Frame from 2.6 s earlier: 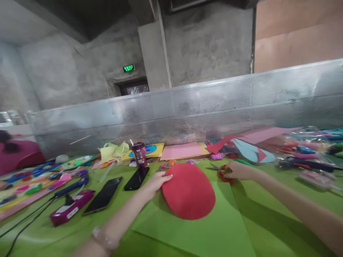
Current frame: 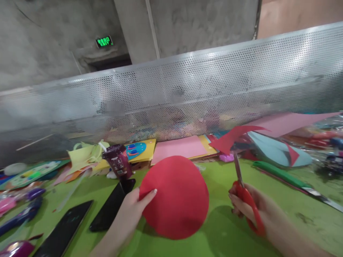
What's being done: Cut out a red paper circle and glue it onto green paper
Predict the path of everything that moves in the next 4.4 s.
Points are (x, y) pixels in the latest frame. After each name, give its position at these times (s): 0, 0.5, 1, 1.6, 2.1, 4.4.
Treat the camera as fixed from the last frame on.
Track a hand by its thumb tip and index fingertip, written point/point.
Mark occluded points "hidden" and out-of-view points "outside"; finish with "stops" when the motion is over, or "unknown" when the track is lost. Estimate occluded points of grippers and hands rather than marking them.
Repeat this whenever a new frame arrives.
red paper circle: (174, 197) (182, 196) (181, 199) (183, 201) (182, 201) (177, 200)
red-handled scissors: (243, 193) (249, 209) (249, 215) (251, 217) (250, 218) (247, 222)
left hand: (157, 188)/(159, 184) (157, 192)/(153, 177) (159, 194)/(153, 180) (160, 195)/(153, 181) (159, 195)/(152, 180) (152, 195)/(147, 180)
right hand: (228, 196)/(232, 197) (229, 208)/(235, 217) (233, 216)/(231, 223) (235, 220)/(229, 222) (236, 222)/(226, 219) (228, 221)/(236, 234)

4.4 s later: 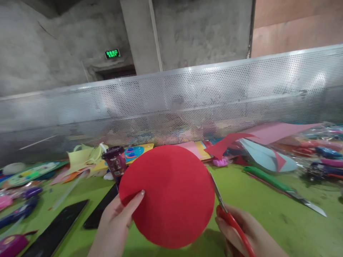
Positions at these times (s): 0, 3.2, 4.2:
red paper circle: (167, 196) (172, 214) (176, 229)
red-handled scissors: (226, 213) (237, 196) (227, 213)
left hand: (145, 189)/(142, 178) (151, 188)/(154, 183) (160, 201)/(165, 200)
right hand: (212, 215)/(219, 228) (221, 203)/(231, 208) (223, 229)/(226, 228)

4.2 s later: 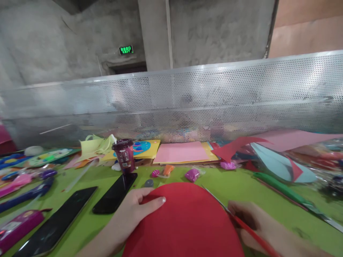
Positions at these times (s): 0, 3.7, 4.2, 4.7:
red paper circle: (183, 227) (174, 223) (175, 223) (182, 212)
red-handled scissors: (236, 218) hidden hidden (236, 211)
left hand: (168, 197)/(172, 197) (162, 197)/(164, 200) (162, 197)/(163, 203) (160, 186)/(162, 188)

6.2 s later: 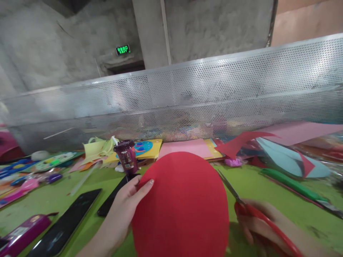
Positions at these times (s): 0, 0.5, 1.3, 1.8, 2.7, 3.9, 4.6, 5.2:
red paper circle: (181, 207) (160, 168) (187, 203) (192, 223) (188, 224) (187, 224) stops
red-handled scissors: (244, 206) (249, 200) (248, 195) (245, 207) (245, 209) (243, 209) (243, 210) (245, 211)
left hand: (156, 180)/(157, 174) (145, 177)/(144, 163) (159, 182)/(162, 171) (165, 193)/(169, 186) (164, 190)/(165, 186) (165, 192)/(165, 185) (165, 191)/(164, 188) (164, 191)/(164, 187)
right hand: (236, 218)/(245, 234) (231, 208)/(237, 213) (232, 205)/(240, 211) (238, 223)/(240, 225) (238, 221)/(243, 229) (240, 225)/(238, 227) (239, 226)/(241, 230) (239, 225)/(244, 230)

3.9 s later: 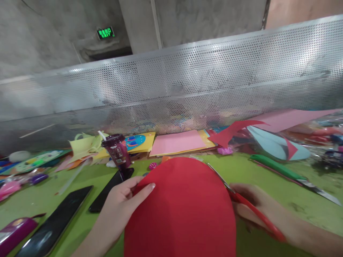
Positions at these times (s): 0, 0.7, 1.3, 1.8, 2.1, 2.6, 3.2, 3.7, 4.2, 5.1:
red paper circle: (180, 212) (179, 213) (178, 212) (178, 213) (178, 213) (179, 213) (176, 213) (173, 213) (173, 213) (175, 218)
left hand: (157, 184)/(158, 177) (157, 183)/(157, 180) (156, 183)/(156, 179) (156, 183)/(156, 180) (155, 183)/(156, 180) (155, 184)/(156, 180) (153, 182)/(155, 176) (151, 180)/(153, 173) (151, 180)/(152, 173) (154, 182)/(157, 179)
right hand: (230, 208)/(228, 210) (229, 209)/(231, 212) (230, 208)/(234, 212) (229, 209)/(233, 212) (230, 211)/(235, 215) (230, 210)/(233, 214) (225, 205)/(230, 215) (225, 204)/(234, 214) (225, 202)/(234, 214) (226, 211)/(235, 213)

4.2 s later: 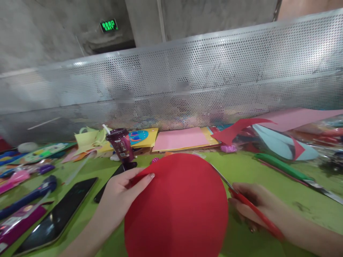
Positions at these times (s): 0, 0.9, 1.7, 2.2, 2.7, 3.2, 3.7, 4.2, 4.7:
red paper circle: (176, 207) (178, 212) (178, 213) (179, 213) (178, 213) (178, 212) (179, 213) (181, 218) (181, 218)
left hand: (154, 174)/(156, 167) (158, 176)/(160, 173) (159, 177)/(161, 171) (160, 177)/(162, 172) (160, 177)/(162, 172) (159, 177)/(161, 172) (160, 178)/(162, 174) (164, 182)/(167, 178) (163, 183)/(167, 179)
right hand: (228, 199)/(236, 211) (229, 208)/(238, 210) (233, 211)/(236, 213) (231, 211)/(236, 213) (230, 207)/(234, 214) (229, 207)/(234, 215) (232, 207)/(238, 212) (234, 211)/(239, 215) (234, 215)/(232, 216)

